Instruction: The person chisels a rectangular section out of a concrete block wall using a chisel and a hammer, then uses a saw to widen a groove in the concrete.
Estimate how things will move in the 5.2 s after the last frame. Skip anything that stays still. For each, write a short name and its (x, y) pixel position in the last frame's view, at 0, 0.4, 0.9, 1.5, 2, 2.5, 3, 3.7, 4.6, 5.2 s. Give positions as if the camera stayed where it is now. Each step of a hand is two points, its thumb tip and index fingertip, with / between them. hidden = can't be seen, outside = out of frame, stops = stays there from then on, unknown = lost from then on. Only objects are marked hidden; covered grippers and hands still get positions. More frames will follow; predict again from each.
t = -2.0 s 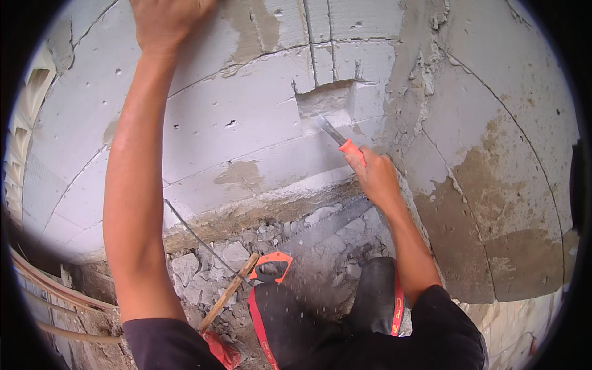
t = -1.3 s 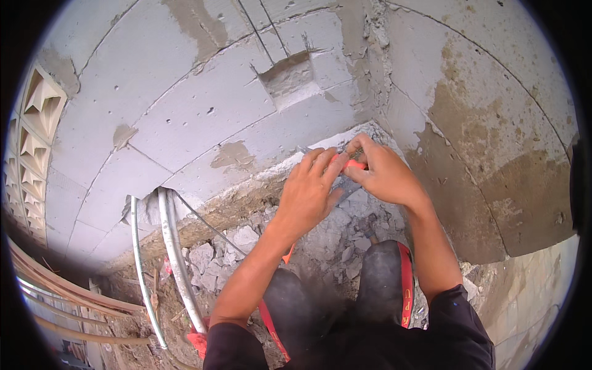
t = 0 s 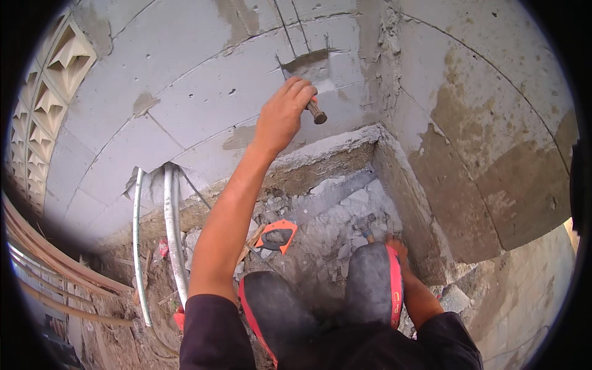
chisel with orange grip: (308, 103) (317, 177) (342, 210) stops
hand saw with orange handle: (322, 203) (322, 203) (322, 204) (312, 202) (307, 184) (350, 168) (360, 162) (361, 164) (364, 172) (327, 169)
left hand: (296, 103)/(308, 92) (322, 189)/(321, 178) (308, 223)/(297, 216) (274, 245)/(267, 244) (276, 271)/(265, 272) (366, 222)/(365, 243) (380, 215)/(383, 232) (380, 221)/(383, 239) (387, 231)/(390, 254) (357, 223)/(364, 242)
right hand: (382, 242)/(387, 240) (388, 185)/(385, 186) (399, 215)/(397, 216) (371, 184)/(369, 192) (350, 124)/(355, 125) (343, 97)/(350, 99) (343, 93)/(350, 95) (347, 101)/(354, 103) (344, 109)/(351, 112) (304, 110)/(310, 112)

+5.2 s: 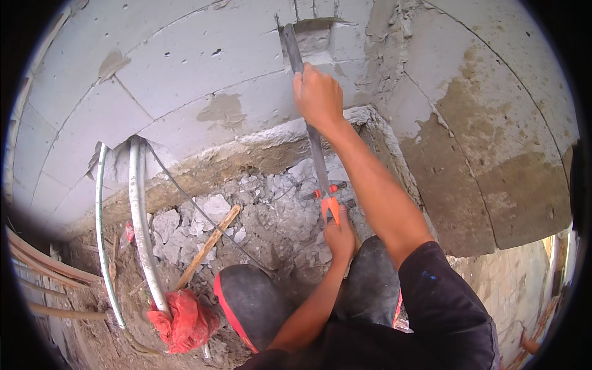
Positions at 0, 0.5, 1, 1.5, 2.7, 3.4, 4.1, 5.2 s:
hand saw with orange handle: (315, 146) (321, 146) (314, 155) (318, 146) (263, 146) (289, 159) (281, 150) (322, 136)
left hand: (343, 207)/(348, 227) (348, 203)/(352, 219) (340, 206)/(345, 219) (338, 222)/(332, 240) (273, 259)/(260, 284) (290, 242)/(288, 261) (279, 238)/(278, 256) (320, 226)/(319, 250)
right hand: (299, 78)/(305, 81) (302, 77)/(308, 81) (298, 91)/(303, 94) (319, 72)/(320, 80) (306, 60)/(301, 70) (306, 83)/(308, 89) (301, 78)/(301, 89) (332, 65)/(336, 75)

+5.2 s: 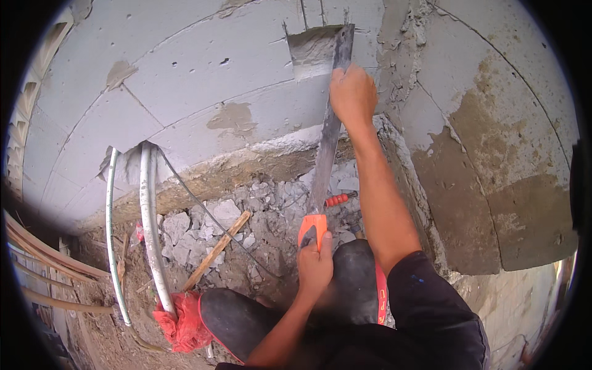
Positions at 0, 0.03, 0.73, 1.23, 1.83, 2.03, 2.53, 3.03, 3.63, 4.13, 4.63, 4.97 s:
chisel with orange grip: (336, 200) (336, 200) (336, 200) (336, 200) (336, 200) (336, 200) (336, 200) (336, 200) (332, 201) (329, 201) (324, 200) (311, 156)
hand saw with orange handle: (327, 148) (325, 151) (335, 158) (340, 149) (308, 153) (298, 160) (294, 147) (295, 149) (331, 209) (353, 226) stops
hammer with wooden handle and blue band: hidden hidden hidden hidden (356, 238) (356, 238) (356, 238) (356, 238) (356, 238) (355, 241) (360, 244) (383, 252)
left hand: (324, 238)/(323, 261) (327, 238)/(326, 260) (352, 237)/(354, 257) (351, 238)/(353, 257) (320, 244)/(321, 257) (314, 243)/(315, 261) (304, 238)/(303, 253) (301, 240)/(298, 254) (329, 270)/(320, 279) (323, 206)/(318, 203) (318, 203)/(313, 199) (320, 170)/(313, 157)
right hand: (338, 75)/(342, 84) (337, 78)/(341, 87) (340, 83)/(345, 87) (341, 81)/(349, 87) (316, 82)/(320, 89) (311, 85)/(315, 93) (312, 79)/(312, 89) (306, 82)/(303, 91) (348, 164)/(347, 171) (344, 267)/(348, 264) (365, 254)/(369, 250) (380, 257)/(382, 252)

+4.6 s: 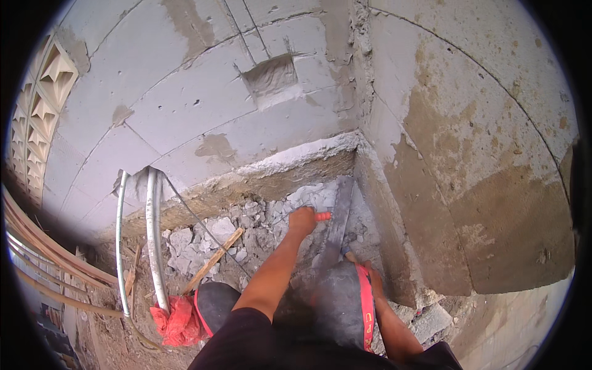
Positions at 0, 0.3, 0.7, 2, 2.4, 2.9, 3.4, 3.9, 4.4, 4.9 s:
chisel with orange grip: (320, 216) (293, 175) (267, 116) (283, 44) (286, 40) (287, 39) (287, 38) (271, 44) (267, 43) (266, 42)
hammer with wooden handle and blue band: (353, 260) (373, 269) (378, 248) (319, 84) (319, 75) (322, 72) (320, 64) (335, 100) (310, 96) (302, 96)
left hand: (313, 219)/(310, 215) (300, 187)/(297, 176) (282, 121)/(270, 107) (293, 49)/(288, 40) (294, 48)/(289, 37) (294, 46)/(290, 35) (296, 49)/(291, 40) (281, 51)/(275, 39) stops
right hand: (359, 270)/(364, 266) (371, 273)/(375, 268) (374, 255)/(382, 247) (329, 75)/(337, 84) (311, 56)/(335, 66) (316, 40)/(336, 56) (310, 48)/(333, 65) (354, 56)/(346, 77) (299, 67)/(321, 75) (291, 70)/(315, 77)

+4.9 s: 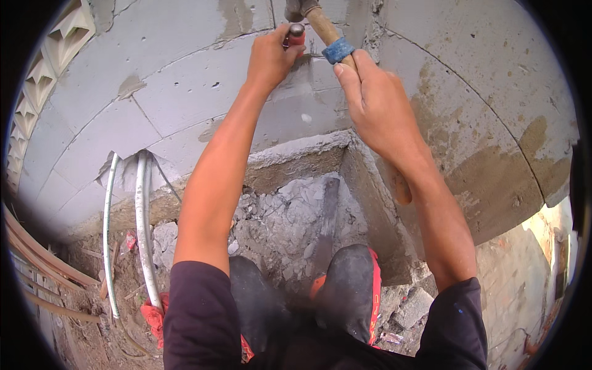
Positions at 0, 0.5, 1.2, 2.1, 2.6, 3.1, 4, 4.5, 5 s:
chisel with orange grip: (295, 38) (299, 35) (312, 78) (309, 169) (312, 107) (305, 102) (299, 101) stops
hammer with wooden handle and blue band: (359, 85) (364, 76) (406, 108) (355, 189) (346, 183) (314, 201) (307, 172) (307, 184) (319, 186)
left hand: (301, 48)/(299, 35) (304, 45)/(300, 32) (308, 86)/(313, 70) (308, 171)/(310, 170) (324, 114)/(313, 107) (314, 105)/(305, 98) (308, 107)/(302, 102) stops
right hand: (342, 65)/(351, 74) (339, 52)/(350, 65) (395, 85)/(386, 99) (359, 172)/(347, 179) (359, 168)/(342, 172) (332, 180)/(317, 179) (323, 154)/(307, 158) (319, 163)/(308, 169) (331, 162)/(320, 169)

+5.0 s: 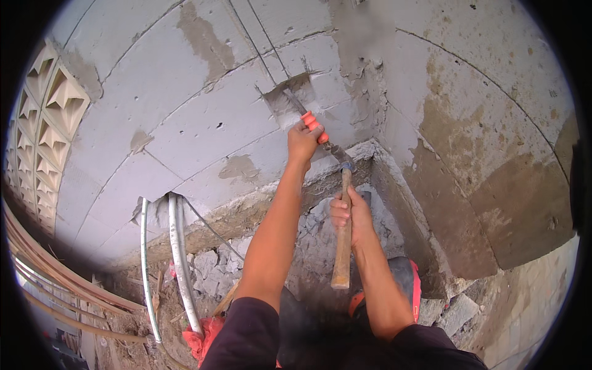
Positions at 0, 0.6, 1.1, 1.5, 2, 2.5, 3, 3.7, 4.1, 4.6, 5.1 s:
chisel with orange grip: (312, 123) (306, 152) (259, 79) (277, 45) (322, 52) (281, 20) (276, 25) (281, 20) (277, 43) (257, 17) (251, 10)
hammer with wooden handle and blue band: (345, 208) (357, 212) (377, 206) (406, 189) (448, 165) (432, 101) (401, 51) (388, 51) (383, 61) (416, 71) (372, 7)
left hand: (322, 124)/(317, 121) (305, 148)/(303, 136) (280, 93)/(264, 71) (293, 52)/(279, 36) (325, 56)/(324, 49) (294, 32)/(287, 20) (290, 31)/(283, 17) (299, 30)/(287, 18) (291, 47)/(282, 39) (278, 20)/(269, 12) (272, 13)/(263, 6)
right hand: (355, 181)/(343, 191) (368, 185)/(355, 197) (385, 184)/(373, 196) (409, 171)/(395, 184) (457, 134)/(432, 135) (420, 66)/(406, 75) (360, 20)/(376, 43) (353, 20)/(375, 40) (346, 21)/(363, 42) (393, 23)/(388, 48) outside

